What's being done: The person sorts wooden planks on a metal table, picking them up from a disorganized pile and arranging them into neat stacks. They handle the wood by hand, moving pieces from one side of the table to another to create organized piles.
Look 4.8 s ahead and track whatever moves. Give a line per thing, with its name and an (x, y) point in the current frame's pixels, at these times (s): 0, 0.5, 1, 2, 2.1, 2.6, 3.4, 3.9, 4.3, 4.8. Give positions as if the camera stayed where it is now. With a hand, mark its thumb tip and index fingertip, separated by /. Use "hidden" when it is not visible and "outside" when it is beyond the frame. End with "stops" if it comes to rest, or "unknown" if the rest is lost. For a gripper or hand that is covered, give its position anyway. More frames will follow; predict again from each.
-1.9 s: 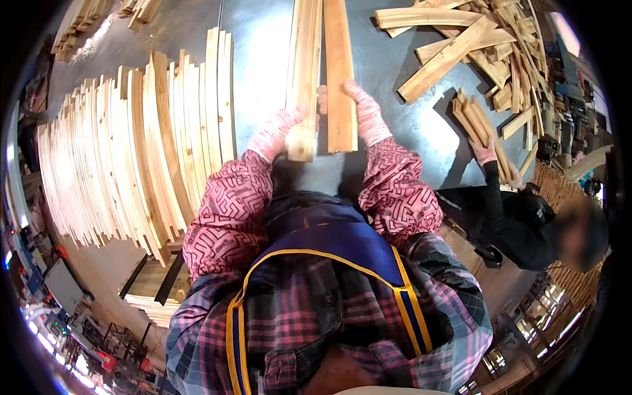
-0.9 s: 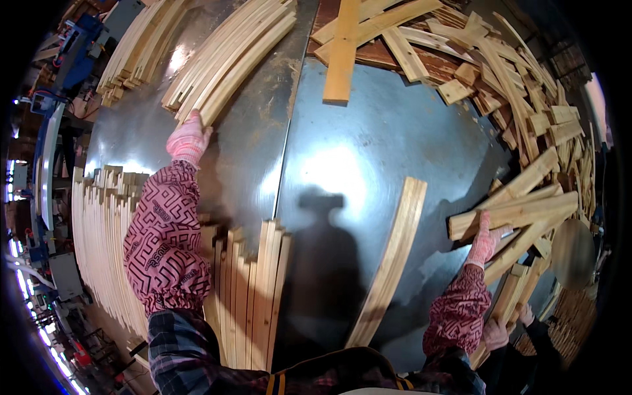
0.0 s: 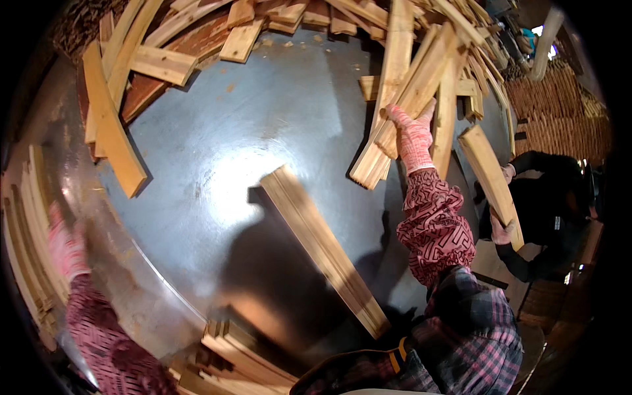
pale wooden plank: (420, 89) (448, 219) (430, 235) (395, 269) (390, 294) (55, 235) (62, 216) (62, 216) hidden hidden
light grained wooden plank: (385, 143) (405, 252) (329, 297) hidden hidden hidden hidden hidden hidden hidden
long tan wooden plank: hidden (403, 227) (384, 243) (373, 218) (375, 223) (298, 256) hidden hidden hidden hidden
yellowish wooden plank: hidden hidden hidden hidden hidden hidden (403, 125) (347, 152) (315, 232) (275, 272)
wide knotted pale plank: hidden hidden hidden hidden hidden hidden (455, 22) outside (378, 42) (162, 22)
left hand: (76, 220)/(61, 205) (414, 289)/(397, 273) (367, 310)/(315, 310) (403, 302)/(365, 282) (393, 315)/(369, 289) (97, 276)/(89, 278) (318, 163)/(317, 136) (342, 278)/(323, 260) (330, 281)/(276, 264) (304, 296)/(245, 295)
right hand: (390, 109)/(428, 99) (428, 260)/(403, 243) (406, 275)/(427, 232) (393, 279)/(382, 272) (398, 277)/(385, 272) (339, 293)/(335, 285) (328, 169)/(327, 103) (398, 36)/(422, 26) (375, 150)/(366, 134) outside

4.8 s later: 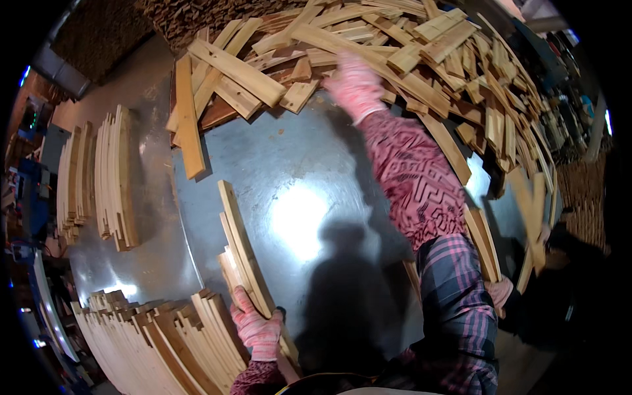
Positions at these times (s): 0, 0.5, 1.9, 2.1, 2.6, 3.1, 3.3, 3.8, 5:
long pale wooden plank: (367, 59) (324, 122) (332, 218) (286, 306) (252, 255) hidden hidden hidden hidden
flat tan wooden plank: hidden hidden hidden hidden (420, 84) (389, 172) (351, 211) (323, 244) (132, 178)
long brownish wooden plank: hidden hidden hidden hidden (393, 80) (393, 80) (404, 100) (387, 203) (280, 266)
left hand: (279, 313)/(235, 289) (243, 178)/(242, 142) (164, 220)/(143, 195) (267, 296)/(225, 257) (269, 305)/(234, 275) (377, 249)/(369, 226) (349, 268)/(354, 252) (325, 290)/(329, 265) (133, 217)/(119, 191)
right hand: (330, 76)/(340, 51) (336, 121)/(310, 100) (317, 280)/(340, 245) (289, 336)/(295, 302) (416, 95)/(419, 104) (382, 259)/(380, 243) (435, 159)/(442, 134) (415, 227)/(380, 215) (299, 96)/(306, 86)

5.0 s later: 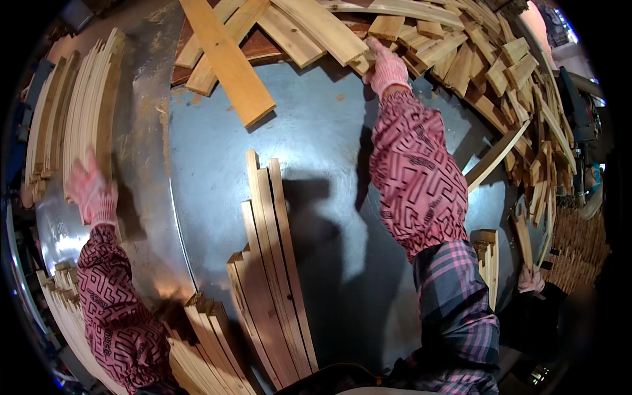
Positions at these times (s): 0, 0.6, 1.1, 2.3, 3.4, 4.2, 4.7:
bundle of pale wooden planks: (272, 276) (272, 276) (272, 276) (289, 317) (297, 291) stops
wide knotted pale plank: (321, 25) (239, 9) outside stops
streaked pale wooden plank: (380, 35) (476, 103) (424, 222) hidden hidden hidden hidden
slim pale wooden plank: (497, 156) (497, 156) (500, 171) (327, 261) (300, 256) hidden hidden
smooth pale wooden plank: hidden hidden hidden hidden (464, 48) (509, 104) (409, 19)
left hand: (104, 178)/(89, 141) (310, 50)/(290, 40) (418, 269)/(419, 252) (278, 312)/(231, 290) (320, 311)/(306, 280) (450, 218)/(391, 145) (359, 59)/(352, 50)
right hand: (360, 60)/(368, 51) (496, 147)/(479, 149) (471, 166)/(473, 172) (312, 321)/(333, 278) (473, 88)/(476, 93) (462, 239)/(454, 195) (370, 32)/(356, 27)

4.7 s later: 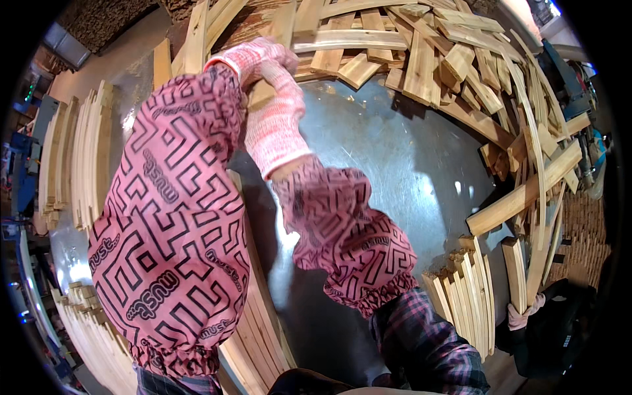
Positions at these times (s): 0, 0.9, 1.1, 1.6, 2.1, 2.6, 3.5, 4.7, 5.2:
smooth pale wooden plank: (276, 44) (103, 158) (100, 165) (82, 199) (82, 199) (82, 199) hidden hidden hidden
pair of pale wooden planks: (346, 40) (346, 40) (332, 50) (341, 56) (287, 189) (291, 217) (186, 378) hidden hidden
broad tan wooden plank: hidden hidden hidden hidden (393, 45) (405, 81) (315, 291) (291, 264) (291, 264)
dark-marked wooden plank: hidden hidden hidden hidden hidden hidden hidden (245, 337) (243, 321)
left hand: (288, 86)/(285, 77) (114, 220)/(111, 215) (101, 217)/(90, 212) (254, 154)/(254, 138) (299, 242)/(329, 228) (314, 249)/(347, 242) outside (108, 234)/(90, 220) (262, 383)/(253, 365)
right hand: (270, 64)/(262, 62) (410, 167)/(425, 143) (395, 97)/(404, 62) (373, 122)/(386, 117) (420, 105)/(446, 76) (411, 149)/(445, 115) (296, 317)/(321, 293) (282, 313)/(308, 278) (298, 344)/(310, 316)

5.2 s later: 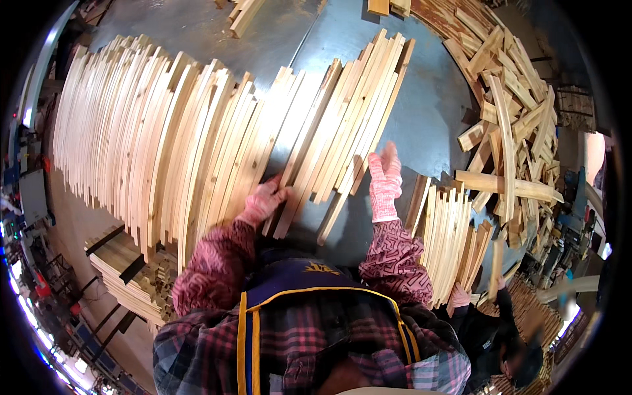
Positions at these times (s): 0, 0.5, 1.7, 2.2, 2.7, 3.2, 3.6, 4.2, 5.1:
bundle of pale wooden planks: (351, 123) (351, 123) (351, 123) (352, 143) (345, 175) (315, 237) (314, 303) stops
dark-marked wooden plank: (308, 133) (358, 140) hidden hidden hidden hidden hidden hidden hidden
wide cream wooden plank: hidden hidden hidden hidden hidden (347, 203) (356, 215) (302, 224) (284, 225)
left hand: (290, 191)/(284, 176) (325, 182)/(348, 153) (278, 185)/(289, 155) (307, 168)/(296, 130) (319, 170)/(307, 150) (283, 245)/(282, 223) (318, 268)/(310, 231) (292, 285)/(309, 267) (268, 266)/(303, 268)
right hand: (371, 157)/(387, 146) (354, 183)/(345, 171) (359, 137)/(390, 130) (355, 143)/(401, 132) (369, 176)/(357, 165) (324, 252)/(340, 239) (334, 272)/(346, 257) (331, 273)/(335, 257) (337, 309)/(341, 300)

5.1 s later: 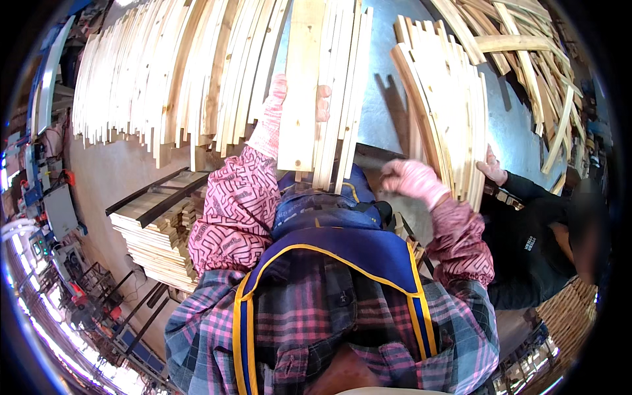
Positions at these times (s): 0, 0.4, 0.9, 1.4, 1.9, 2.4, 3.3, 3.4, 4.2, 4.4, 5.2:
bundle of pale wooden planks: (341, 89) (341, 89) (341, 89) (341, 89) (343, 77) (345, 85) (256, 44) (263, 43) (97, 292) (109, 340) (133, 337)
wide cream wooden plank: (301, 84) (306, 81) (313, 60) (301, 83) hidden hidden hidden hidden hidden hidden hidden
reddish-edged wooden planks: (423, 114) (423, 114) (423, 114) (423, 114) (410, 104) (448, 114) hidden hidden hidden hidden hidden
left hand: (280, 76)/(325, 94) (311, 81)/(323, 81) (308, 106)/(309, 84) (280, 152)/(267, 140) (298, 127)/(286, 121) (293, 151)/(276, 133) (303, 99)/(265, 64) (306, 97)/(271, 60) (131, 234)/(106, 244) (128, 281)/(124, 300) (160, 297)/(154, 315)
right hand: (383, 179)/(386, 175) (306, 171)/(317, 166) (306, 137)/(320, 138) outside (410, 119)/(437, 111) (438, 119)/(451, 122) (308, 71)/(310, 74) (310, 75)/(308, 79) (274, 103)/(270, 98) (190, 154)/(196, 142) (153, 193)/(159, 190)

